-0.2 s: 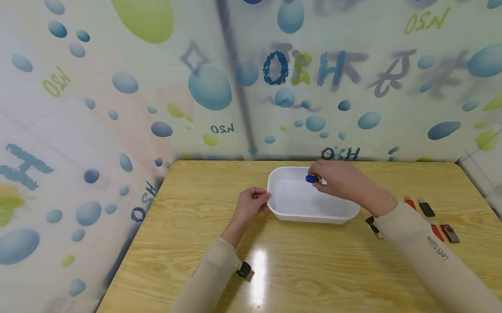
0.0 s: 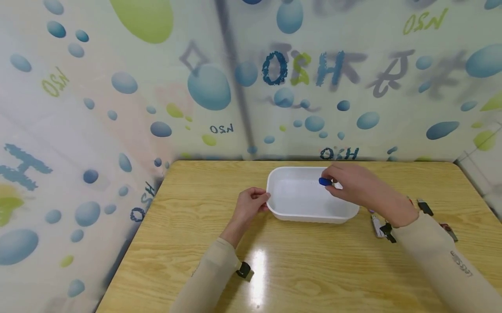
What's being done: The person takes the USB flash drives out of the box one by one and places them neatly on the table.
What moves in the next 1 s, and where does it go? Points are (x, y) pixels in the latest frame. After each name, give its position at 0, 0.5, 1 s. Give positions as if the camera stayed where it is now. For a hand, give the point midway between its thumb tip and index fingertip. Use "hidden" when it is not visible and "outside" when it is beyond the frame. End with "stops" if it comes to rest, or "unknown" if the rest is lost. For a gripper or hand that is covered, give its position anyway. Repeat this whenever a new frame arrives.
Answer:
blue USB flash drive: (325, 182) (362, 183) hidden
right hand: (322, 186) (358, 188) unknown

